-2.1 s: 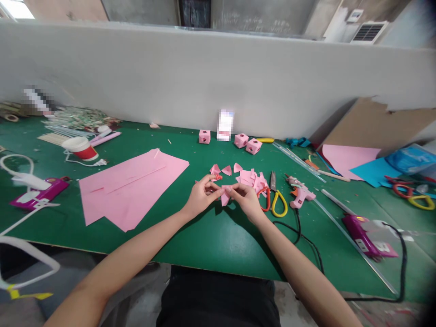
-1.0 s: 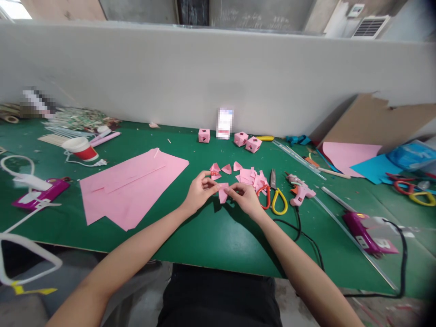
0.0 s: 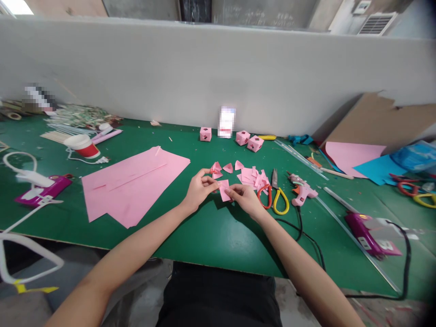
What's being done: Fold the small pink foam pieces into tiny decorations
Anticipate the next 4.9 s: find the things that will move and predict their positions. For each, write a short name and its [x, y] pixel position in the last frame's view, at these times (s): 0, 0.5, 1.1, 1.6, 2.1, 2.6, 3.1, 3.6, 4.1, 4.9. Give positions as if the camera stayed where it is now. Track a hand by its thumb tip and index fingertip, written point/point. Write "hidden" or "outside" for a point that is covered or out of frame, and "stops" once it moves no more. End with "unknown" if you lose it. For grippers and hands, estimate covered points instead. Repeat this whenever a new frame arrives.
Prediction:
left hand: [223, 183]/[215, 174] [226, 187]/[223, 178] [224, 185]/[221, 176] stops

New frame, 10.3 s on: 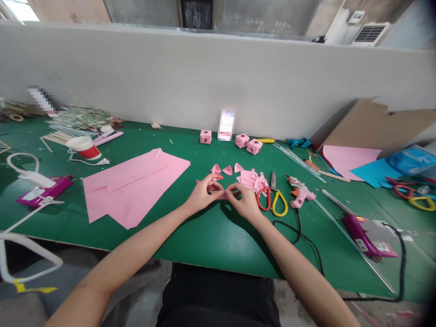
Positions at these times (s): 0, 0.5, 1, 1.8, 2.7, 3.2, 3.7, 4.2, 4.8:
left hand: [224, 192]/[221, 180] [224, 192]/[221, 179] [224, 191]/[221, 179] [225, 191]/[222, 179] [225, 192]/[224, 180] [225, 192]/[222, 180] [224, 188]/[221, 179] [222, 183]/[221, 179] [224, 190]/[222, 180]
right hand: [228, 191]/[226, 194] [227, 191]/[227, 193] [227, 190]/[227, 192] [229, 190]/[228, 193] [234, 181]/[234, 183] [226, 189]/[230, 181] [226, 190]/[230, 181] [229, 191]/[231, 184] [227, 191]/[227, 191]

